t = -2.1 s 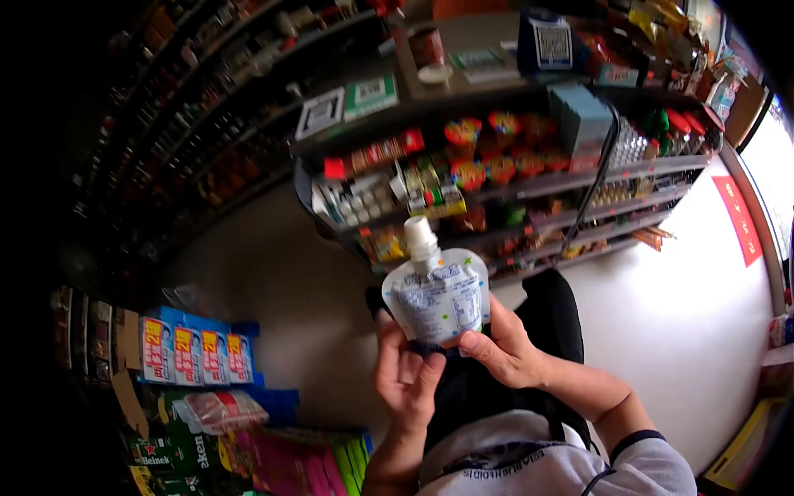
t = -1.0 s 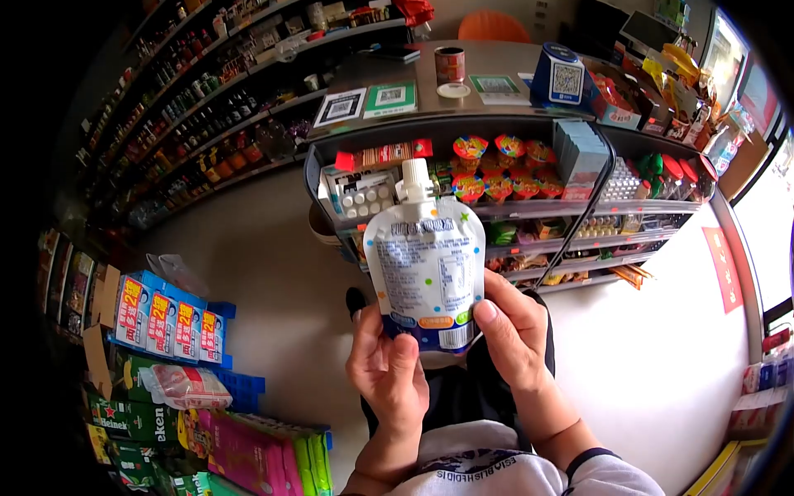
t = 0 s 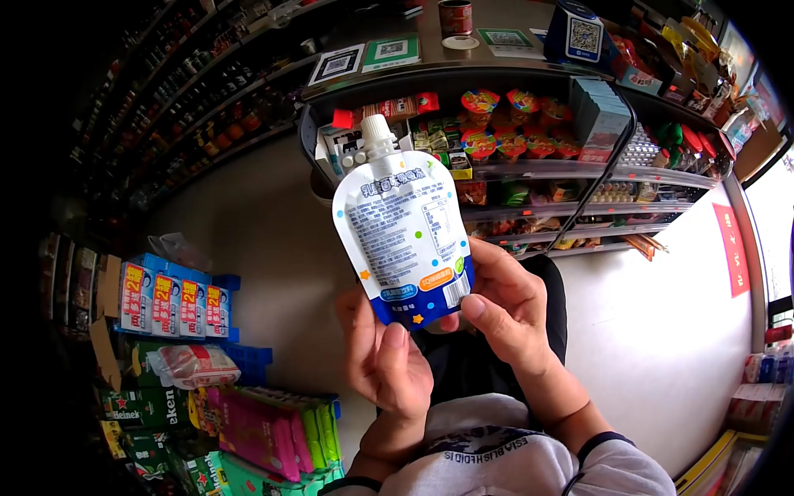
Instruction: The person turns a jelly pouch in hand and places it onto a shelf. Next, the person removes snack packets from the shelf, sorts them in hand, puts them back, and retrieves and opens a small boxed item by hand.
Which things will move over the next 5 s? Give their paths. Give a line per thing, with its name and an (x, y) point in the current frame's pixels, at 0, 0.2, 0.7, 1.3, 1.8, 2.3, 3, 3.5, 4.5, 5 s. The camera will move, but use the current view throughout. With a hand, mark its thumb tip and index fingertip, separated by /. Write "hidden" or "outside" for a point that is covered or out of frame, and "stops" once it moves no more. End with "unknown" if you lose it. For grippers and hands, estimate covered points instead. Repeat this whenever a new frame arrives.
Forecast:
white and blue jelly pouch: (402, 233) (405, 235) (399, 232) (388, 236) (400, 249) (413, 265) (424, 273) (441, 265) (450, 273) (440, 275)
left hand: (382, 327)/(365, 273) (402, 334)/(377, 274) (419, 319)/(365, 265) (382, 313)/(364, 257) (394, 330)/(357, 270) (413, 347)/(369, 285) (422, 353)/(378, 292) (445, 344)/(403, 298) (453, 343)/(403, 309) (457, 351)/(395, 307)
right hand: (463, 300)/(449, 237) (466, 297)/(447, 241) (449, 313)/(448, 240) (437, 325)/(432, 257) (454, 293)/(442, 270) (473, 255)/(475, 256) (479, 234)/(480, 234) (446, 259)/(459, 210) (511, 260)/(449, 265) (511, 254)/(451, 246)

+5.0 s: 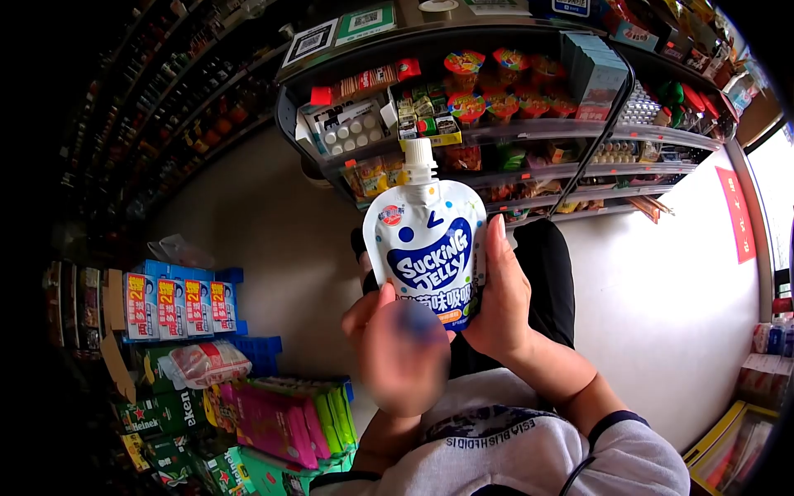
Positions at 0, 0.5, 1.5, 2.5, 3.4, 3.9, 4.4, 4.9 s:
white and blue jelly pouch: (426, 248) (410, 251) (413, 272) (413, 269) (406, 269) (405, 272) (410, 263) (405, 264)
left hand: (452, 332)/(379, 287) (452, 330)/(375, 297) (445, 351)/(371, 320) (454, 352)/(360, 304) (439, 346)/(326, 316) (443, 349)/(327, 321) (410, 346)/(328, 305) (408, 346)/(332, 307)
right hand: (505, 219)/(436, 215) (428, 276)/(413, 247) (467, 215)/(417, 238) (464, 237)/(419, 244) (451, 242)/(408, 248) (448, 245)/(401, 248) (466, 239)/(422, 253) (461, 238)/(419, 257)

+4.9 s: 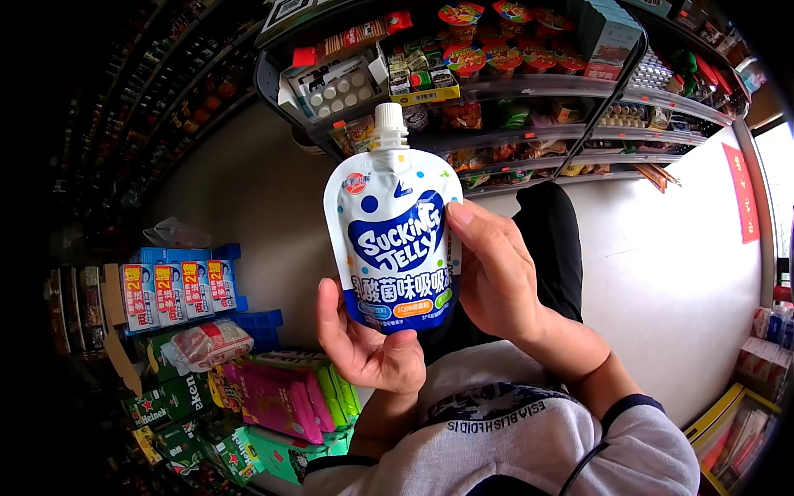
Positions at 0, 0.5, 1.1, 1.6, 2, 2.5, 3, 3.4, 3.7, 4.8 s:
white and blue jelly pouch: (393, 233) (394, 233) (396, 233) (397, 231) (401, 237) (401, 265) (362, 281) (404, 320) (404, 311) (432, 311)
left hand: (401, 331)/(311, 287) (377, 330)/(318, 274) (360, 332)/(328, 264) (364, 327)/(333, 260) (411, 322)/(338, 285) (396, 320)/(322, 275) (319, 336)/(347, 218) (412, 399)/(403, 257) (412, 366)/(405, 262) (440, 316)/(430, 282)
right hand: (462, 200)/(411, 224) (458, 209)/(404, 226) (462, 215)/(398, 230) (465, 213)/(397, 225) (469, 206)/(411, 225) (456, 232)/(413, 251) (402, 334)/(370, 284) (405, 322)/(390, 257) (407, 325)/(391, 280) (422, 333)/(426, 302)

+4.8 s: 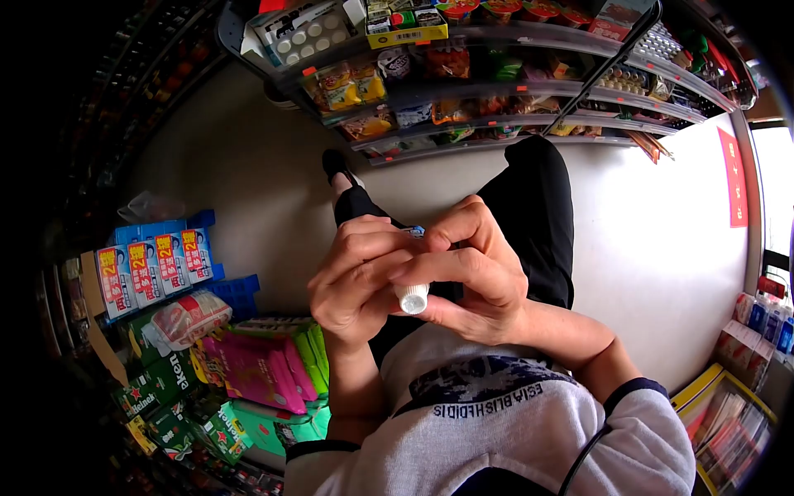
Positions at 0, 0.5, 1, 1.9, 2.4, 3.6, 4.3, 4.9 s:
white and blue jelly pouch: (413, 283) (420, 283) (416, 286) (419, 287) (419, 281) (411, 194) (412, 83) hidden
left hand: (422, 288)/(410, 246) (430, 294)/(416, 246) (427, 291)/(413, 247) (432, 290)/(418, 250) (430, 276)/(413, 244) (419, 205)/(406, 189) (391, 175)/(395, 187) (399, 178)/(403, 183)
right hand: (401, 310)/(405, 273) (407, 310)/(411, 272) (405, 310)/(409, 275) (404, 312)/(408, 274) (399, 307)/(406, 262) (426, 196)/(419, 180) (417, 81)/(409, 73) (434, 73)/(439, 59)

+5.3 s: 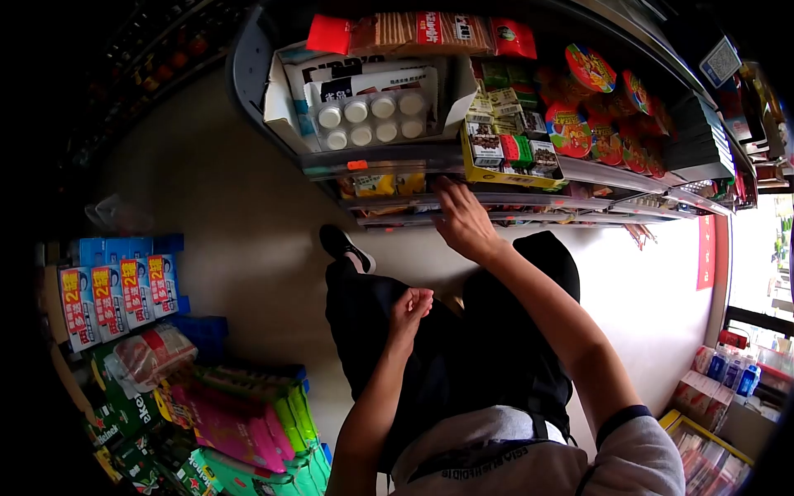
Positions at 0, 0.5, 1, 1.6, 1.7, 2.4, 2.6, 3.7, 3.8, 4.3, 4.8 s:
bunch of yellow and red snack packets: (386, 185) (386, 185) (386, 185) (386, 185) (386, 185) (386, 185) (363, 186) (375, 178) (375, 183) (394, 248) (421, 351)
left hand: (430, 295)/(431, 296) (430, 295)/(432, 293) (429, 298)/(430, 297) (428, 300)/(430, 297) (430, 301)/(430, 297) (389, 259)/(382, 242) (373, 208)/(343, 181) (382, 183)/(376, 167) (379, 187)/(370, 168) (389, 234)/(379, 220) (445, 378)/(430, 343)
right hand: (440, 214)/(439, 190) (443, 206)/(439, 194) (485, 171)/(492, 160) (487, 186)/(496, 172) (472, 215)/(479, 200) (373, 163)/(382, 152) (371, 165)/(379, 152) (381, 185)/(388, 166) (381, 190)/(389, 169) (399, 249)/(400, 221) (445, 346)/(441, 330)

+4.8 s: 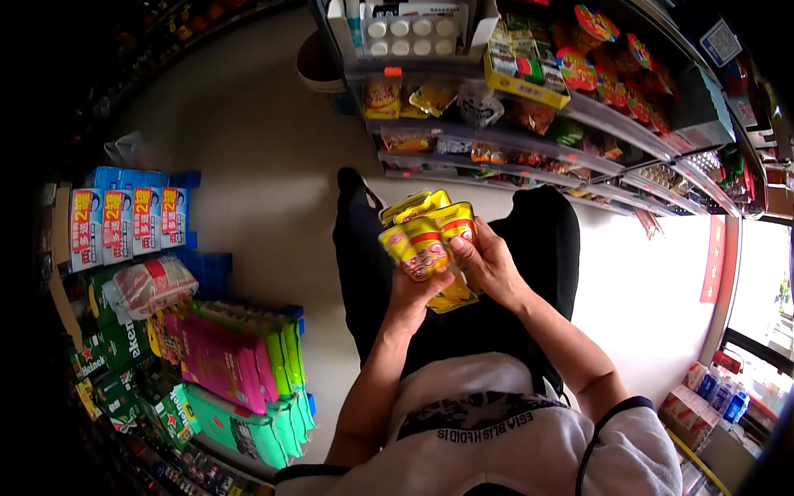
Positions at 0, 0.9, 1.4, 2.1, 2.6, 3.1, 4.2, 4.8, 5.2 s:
bunch of yellow and red snack packets: (428, 246) (387, 252) (386, 251) (392, 247) (392, 248) (394, 245) (393, 248) (371, 279) (409, 322)
yellow and white snack packets: (432, 99) hidden hidden (385, 104) (375, 112) (371, 126) (406, 210) (442, 282) (425, 271)
left hand: (448, 277)/(437, 245) (372, 272)/(378, 234) (360, 267)/(370, 233) (368, 259)/(378, 226) (375, 261)/(377, 226) (378, 255)/(380, 221) (381, 260)/(381, 229) (352, 305)/(373, 265) (417, 348)/(409, 300)
right hand: (453, 242)/(449, 234) (424, 94)/(436, 87) (422, 75)/(439, 73) (407, 110)/(416, 99) (385, 89)/(397, 72) (382, 90)/(384, 80) (403, 221)/(410, 214) (452, 249)/(443, 249) (432, 259)/(418, 260)

